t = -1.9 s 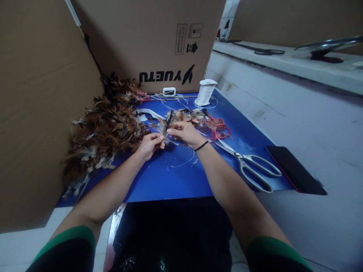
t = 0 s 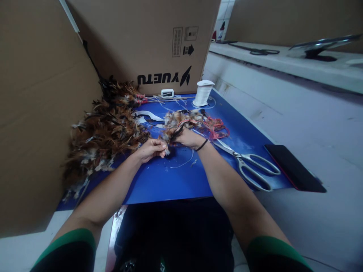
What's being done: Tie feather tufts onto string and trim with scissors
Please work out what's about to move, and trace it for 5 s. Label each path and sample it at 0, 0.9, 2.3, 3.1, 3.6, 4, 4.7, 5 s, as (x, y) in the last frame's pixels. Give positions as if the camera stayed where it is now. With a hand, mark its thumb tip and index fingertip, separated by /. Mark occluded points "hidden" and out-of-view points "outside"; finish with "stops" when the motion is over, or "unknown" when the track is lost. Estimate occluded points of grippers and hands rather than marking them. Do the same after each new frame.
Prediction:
small brown and black feather tuft: (168, 135) (170, 136) (155, 125) (158, 125) (161, 126) (162, 127) stops
left hand: (169, 147)/(167, 150) (169, 147)/(167, 149) (159, 135)/(157, 137) (161, 135)/(159, 137) (162, 137)/(160, 139) stops
right hand: (168, 142)/(168, 141) (166, 143)/(165, 141) (164, 140)/(162, 138) (167, 133)/(165, 130) (166, 133)/(165, 134) stops

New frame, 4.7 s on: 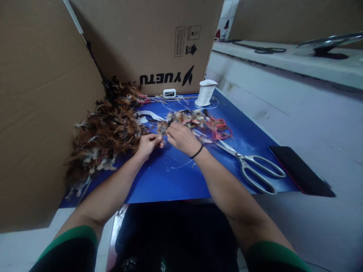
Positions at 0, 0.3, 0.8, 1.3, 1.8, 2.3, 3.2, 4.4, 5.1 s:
small brown and black feather tuft: (163, 128) (164, 129) (164, 131) (162, 126) (154, 123) (152, 122) (162, 127) (164, 129) (165, 129)
large silver scissors: (245, 159) (245, 159) (245, 159) (245, 159) (245, 159) (245, 159) (245, 159) (248, 170) (231, 158)
left hand: (165, 137)/(163, 140) (165, 137)/(163, 140) (164, 138)/(164, 141) (163, 135)/(162, 138) (158, 134)/(157, 136) (157, 132)/(156, 133) (164, 138)/(163, 138) (166, 139)/(165, 139) (167, 140)/(166, 140)
right hand: (169, 133)/(168, 135) (168, 135)/(168, 136) (166, 137)/(167, 136) (169, 129)/(169, 126) (181, 120)/(178, 120) (207, 123)/(204, 122) (252, 157)/(251, 155) (247, 179)/(248, 165) (232, 163)/(228, 154)

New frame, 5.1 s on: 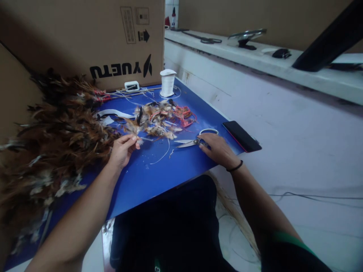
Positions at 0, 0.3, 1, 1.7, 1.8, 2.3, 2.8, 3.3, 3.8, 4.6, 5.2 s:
right hand: (201, 145)/(197, 138) (192, 130)/(187, 129) (196, 127)/(194, 130) (204, 94)/(201, 98) (192, 104)/(191, 101) (191, 102)/(189, 102) (179, 106)/(180, 108) (184, 96)/(185, 93) (151, 115)/(154, 114) (141, 133)/(143, 132) (142, 135)/(144, 134)

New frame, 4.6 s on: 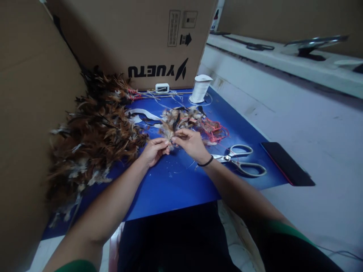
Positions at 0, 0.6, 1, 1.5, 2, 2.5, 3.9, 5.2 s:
small brown and black feather tuft: (169, 132) (171, 133) (170, 132) (165, 130) stops
piece of red string: hidden hidden hidden hidden hidden (216, 121) (263, 93) (180, 139)
right hand: (171, 138)/(173, 137) (172, 141)/(173, 140) (172, 140)/(173, 141) (192, 120)/(187, 119) (192, 109)/(189, 109) (221, 99)/(218, 102) (292, 72)/(299, 52) (183, 140)/(180, 141)

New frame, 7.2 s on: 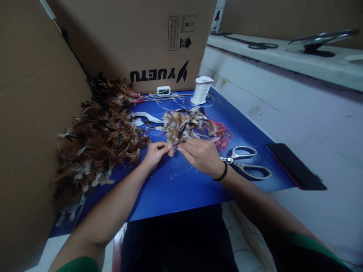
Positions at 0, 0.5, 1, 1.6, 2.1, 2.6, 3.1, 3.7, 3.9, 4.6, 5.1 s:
small brown and black feather tuft: (173, 137) (176, 144) (173, 136) (173, 133) (171, 134) (174, 133) (177, 129) (173, 132) (173, 132) (174, 132) (171, 134)
piece of red string: (175, 147) (170, 145) (173, 148) (171, 143) (164, 141) (165, 140) (167, 139) (168, 142) (168, 143) (171, 143) (172, 143)
left hand: (173, 146)/(173, 148) (176, 151)/(175, 157) (170, 145)/(171, 149) (169, 144)/(170, 146) (163, 141)/(166, 145) (165, 143)/(168, 145) (160, 138)/(161, 137) (166, 142)/(166, 144) (166, 141)/(166, 144) (169, 146)/(170, 146) (170, 146)/(170, 147)
right hand: (181, 148)/(180, 149) (168, 142)/(169, 142) (178, 151)/(177, 154) (171, 141)/(174, 141) (169, 141)/(172, 147) (166, 139)/(172, 145) (172, 136)/(174, 139) (169, 139)/(176, 143) (170, 141)/(176, 144) (172, 144)/(178, 145) (171, 145)/(174, 137)

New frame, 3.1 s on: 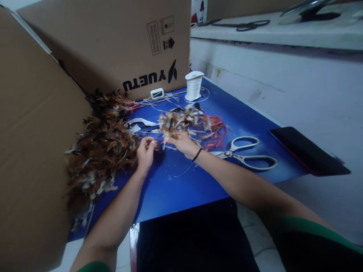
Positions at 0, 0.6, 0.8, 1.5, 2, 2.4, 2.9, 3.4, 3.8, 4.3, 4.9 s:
small brown and black feather tuft: (168, 131) (166, 134) (166, 134) (166, 134) (163, 137) (162, 138) (163, 141) (163, 142) (163, 144) stops
piece of red string: (161, 142) (162, 145) (162, 146) (165, 145) (165, 146) (166, 147) (167, 148) stops
left hand: (154, 141)/(156, 141) (160, 144)/(162, 147) (160, 144)/(161, 146) (163, 148)/(164, 148) (163, 149)/(164, 149) (165, 150)/(166, 151) (164, 146)/(165, 148) (168, 149)/(166, 149) (171, 151)/(167, 151) (173, 153)/(168, 154) (169, 152)/(166, 153)
right hand: (164, 138)/(168, 141) (162, 142)/(170, 144) (163, 143)/(170, 145) (165, 146)/(172, 147) (165, 147)/(167, 138) (167, 149)/(168, 140) (169, 150)/(168, 141) (170, 149)/(169, 143) (171, 148)/(168, 143) (172, 148)/(166, 150) (169, 150)/(167, 153)

